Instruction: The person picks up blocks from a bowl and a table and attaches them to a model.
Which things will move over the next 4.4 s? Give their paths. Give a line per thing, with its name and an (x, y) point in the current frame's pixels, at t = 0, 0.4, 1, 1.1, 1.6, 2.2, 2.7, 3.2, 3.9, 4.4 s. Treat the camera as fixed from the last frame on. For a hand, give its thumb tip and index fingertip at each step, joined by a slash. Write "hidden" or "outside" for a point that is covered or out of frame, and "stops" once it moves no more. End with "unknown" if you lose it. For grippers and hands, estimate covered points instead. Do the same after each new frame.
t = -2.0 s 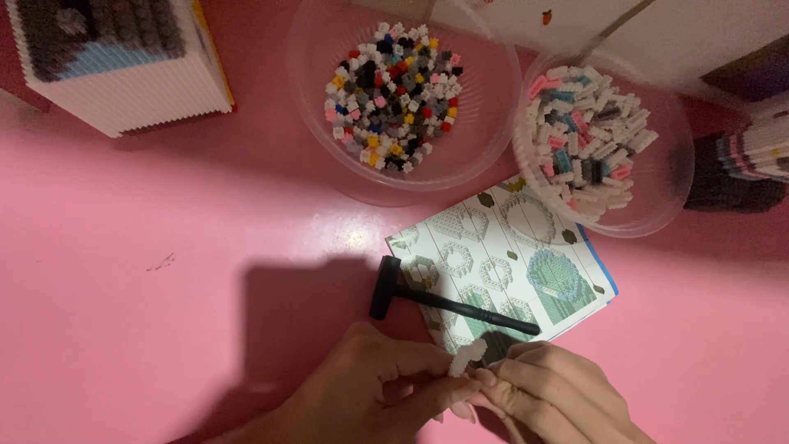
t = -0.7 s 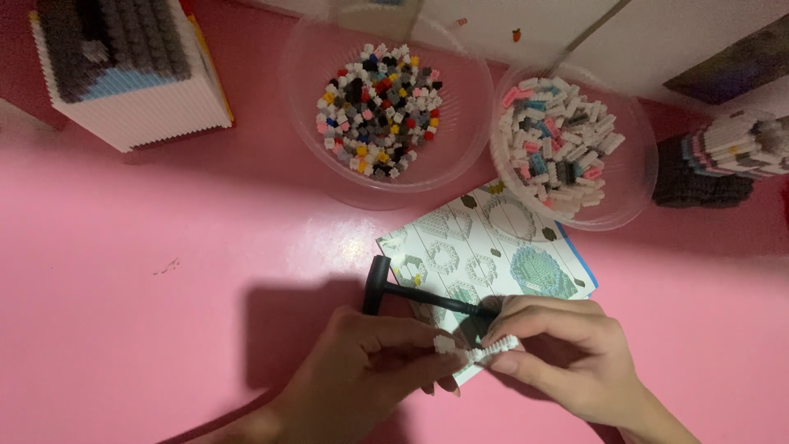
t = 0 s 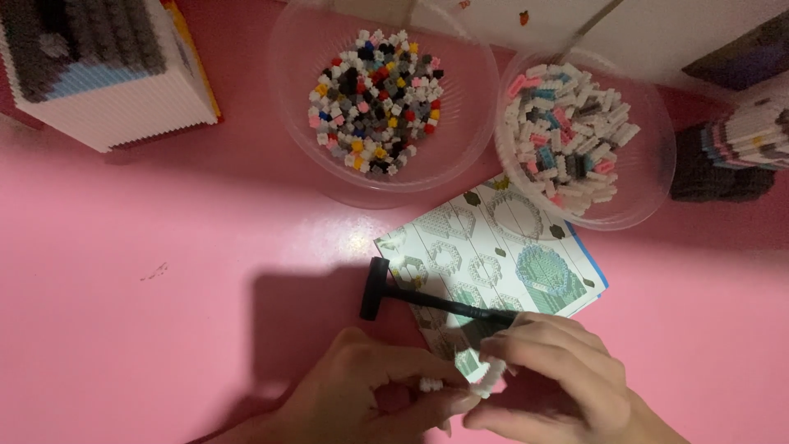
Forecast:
white block model: (475, 384) (478, 394) (458, 363) (458, 361) (442, 337) (445, 345) (450, 383) (464, 366) (465, 374) (473, 370)
small white block: hidden hidden hidden hidden hidden hidden (569, 368) (514, 368) (502, 368) (516, 380)
left hand: (467, 399)/(483, 390) (471, 409)/(478, 395) (468, 381)/(463, 388) (464, 380)/(466, 379) (451, 353)/(451, 356) (457, 367)/(459, 352) (460, 395)/(468, 387) (474, 378)/(450, 358) (455, 372)/(445, 362) (449, 367)/(450, 363)
right hand: (464, 423)/(498, 346) (458, 416)/(488, 355) (561, 332)/(578, 296) (579, 253)/(597, 238) (394, 116)/(388, 113) (512, 109)/(529, 125) (554, 381)/(559, 361) (507, 377)/(511, 364) (501, 375)/(502, 364) (509, 384)/(513, 377)

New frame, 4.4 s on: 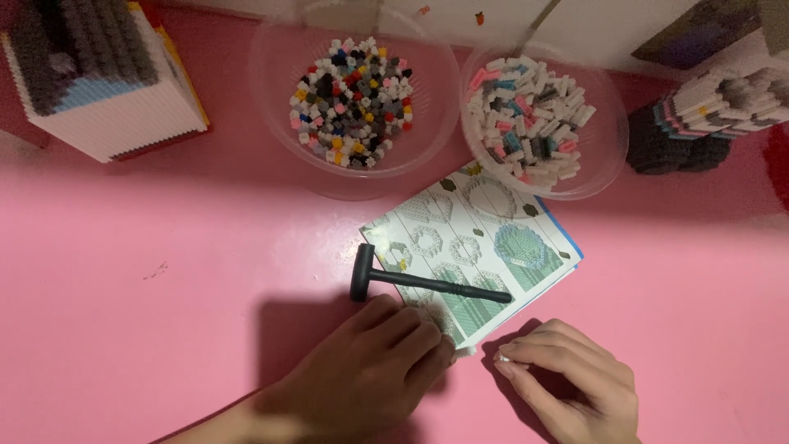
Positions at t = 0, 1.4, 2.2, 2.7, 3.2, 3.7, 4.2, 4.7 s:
white block model: (462, 352) (468, 352) (463, 362) (463, 373) (464, 367) (460, 371) (460, 370) (462, 363)
small white block: (504, 358) hidden hidden hidden hidden hidden hidden (508, 378)
left hand: (439, 350)/(440, 347) (474, 380)/(470, 396) (449, 376)/(443, 426) (441, 394)/(421, 404) (443, 392)/(417, 408) (443, 393)/(431, 414) (440, 393)/(437, 415) (448, 389)/(425, 409)
right hand: (497, 362)/(501, 356) (485, 403)/(495, 390) (482, 398)/(481, 387) (474, 390)/(475, 384) (474, 388)/(469, 378) (475, 384)/(473, 377) (467, 390)/(471, 391) (501, 389)/(512, 371)

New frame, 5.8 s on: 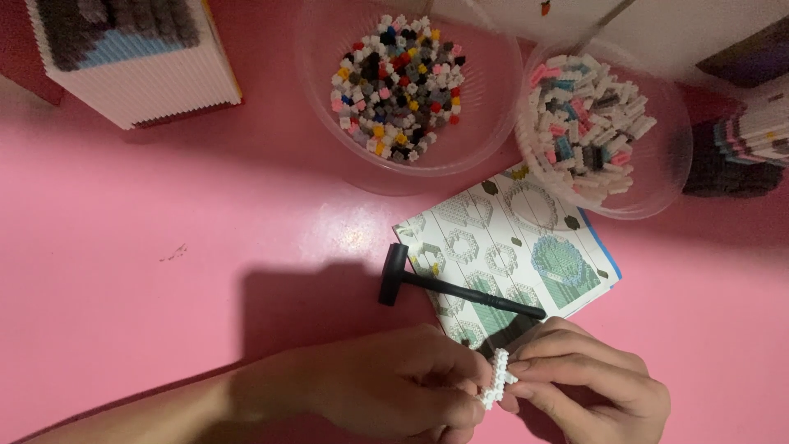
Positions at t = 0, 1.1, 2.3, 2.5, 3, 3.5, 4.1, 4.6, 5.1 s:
left hand: (472, 414)/(437, 419) (465, 410)/(432, 404) (495, 387)/(503, 411) (494, 389)/(497, 415) (493, 400)/(489, 414) (497, 396)/(495, 411) (499, 384)/(500, 403) (502, 384)/(500, 407) (491, 386)/(500, 403)
right hand: (512, 389)/(515, 370) (504, 387)/(496, 370) (514, 392)/(509, 384) (508, 390)/(507, 380) (506, 398)/(505, 385) (508, 402)/(506, 377) (523, 392)/(509, 373) (518, 383)/(506, 369) (514, 384)/(508, 377)

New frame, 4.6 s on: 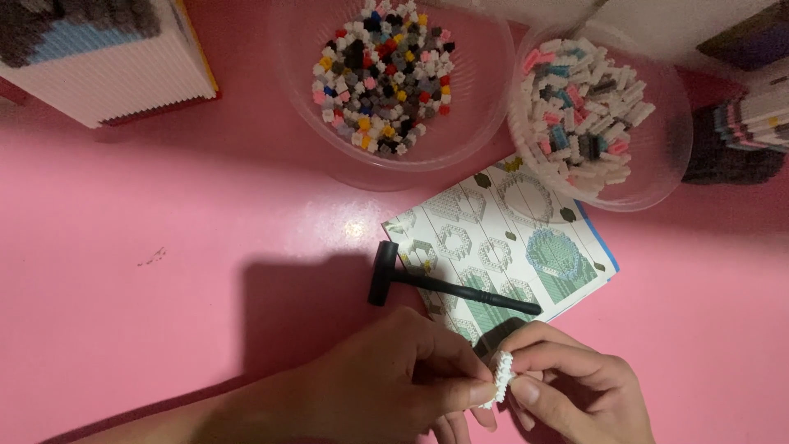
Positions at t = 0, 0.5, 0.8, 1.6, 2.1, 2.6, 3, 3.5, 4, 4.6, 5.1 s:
white block model: (501, 380) (504, 379) (501, 376) (506, 391) (504, 378) (531, 398) (530, 408) (522, 385) (518, 421) outside outside
small white block: (510, 376) (515, 378) (511, 375) hidden hidden hidden (566, 403) (550, 378) (537, 429) outside outside
left hand: (496, 391)/(495, 415) (485, 392)/(495, 410) (488, 390)/(491, 413) (497, 407)/(506, 401) (493, 403)/(499, 402) (509, 400)/(492, 424) (506, 403)/(491, 432) (501, 394)/(489, 402) (483, 391)/(487, 408) (489, 421)/(498, 433) (494, 440)/(513, 442)
right hand: (514, 387)/(502, 372) (510, 387)/(503, 380) (504, 387)/(500, 376) (521, 386)/(521, 381) (521, 371)/(518, 369) (555, 380)/(543, 384) (546, 407)/(539, 406) (505, 391)/(539, 348) (650, 194)/(644, 196) (419, 97)/(430, 87) (456, 90)/(497, 100)

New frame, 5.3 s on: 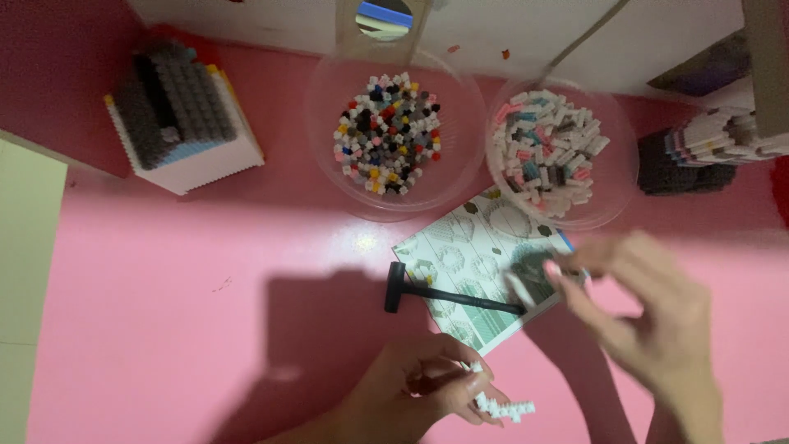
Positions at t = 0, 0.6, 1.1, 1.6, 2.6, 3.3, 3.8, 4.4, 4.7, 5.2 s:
white block model: (493, 406) (492, 385) (464, 383) (454, 387) (452, 395) (487, 380) (484, 374) (474, 337) (474, 337) (488, 382)
small white block: (517, 418) (512, 396) hidden hidden hidden (496, 393) (496, 386) (501, 390) (503, 393) (506, 397)
small pale pink block: (551, 268) (556, 320) (541, 352) (431, 152) hidden hidden hidden hidden hidden hidden
small white block: hidden hidden hidden hidden (451, 140) (576, 324) stops
left hand: (480, 379)/(481, 377) (478, 361)/(494, 369) (466, 346)/(463, 364) (472, 368)/(490, 347) (450, 351)/(454, 380) (476, 366)/(481, 357) (468, 347)/(476, 344) (468, 332)/(453, 333) (460, 330)/(445, 334) (477, 356)/(476, 355)
right hand: (549, 280)/(556, 273) (561, 331)/(560, 314) (541, 363)/(546, 347) (437, 153)/(453, 152) (448, 137)/(474, 147) (593, 325)/(582, 331) (582, 336)/(572, 320) (578, 336)/(574, 320) (579, 335)/(575, 322) (575, 330)/(572, 322)

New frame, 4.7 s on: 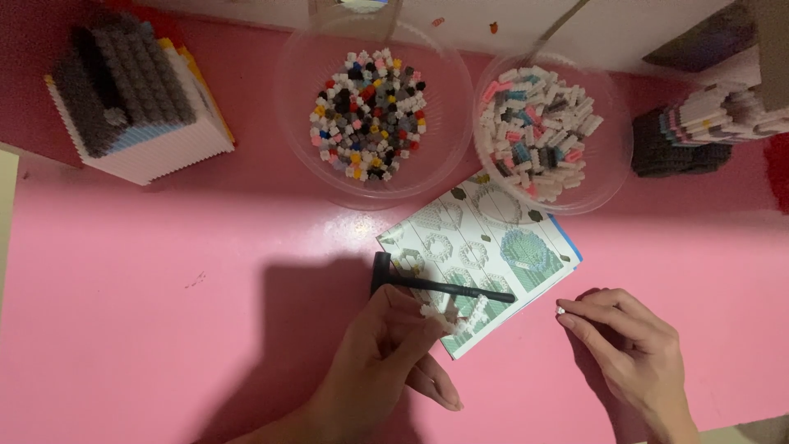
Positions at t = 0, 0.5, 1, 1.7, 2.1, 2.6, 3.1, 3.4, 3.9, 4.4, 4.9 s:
white block model: (457, 326) (472, 371) (472, 394) (468, 392) (468, 393) (471, 392) (466, 386) (465, 387) (467, 386) (480, 357) (480, 354)
small white block: (486, 381) (490, 385) (487, 414) (484, 413) (482, 410) (487, 410) (479, 399) (477, 401) (479, 400) hidden hidden
small white block: (561, 310) (559, 309) (488, 356) (477, 355) (475, 359) (484, 358) (475, 356) (474, 357) (477, 356) (453, 333) (450, 335)
left hand: (443, 319)/(428, 323) (461, 345)/(460, 344) (469, 367)/(478, 392) (465, 368)/(443, 410) (463, 368)/(445, 409) (466, 369)/(478, 393) (465, 367)/(464, 392) (465, 369)/(459, 399) (468, 370)/(431, 396) (459, 358)/(462, 348) (462, 358)/(461, 359)
right hand: (566, 320)/(561, 308) (561, 316)/(557, 308) (490, 359)/(491, 347) (483, 362)/(481, 351) (489, 365)/(478, 348) (486, 370)/(478, 356) (476, 366)/(471, 361) (473, 366)/(469, 363) (477, 365)/(471, 362) (501, 363)/(494, 366) (504, 353)/(497, 349)

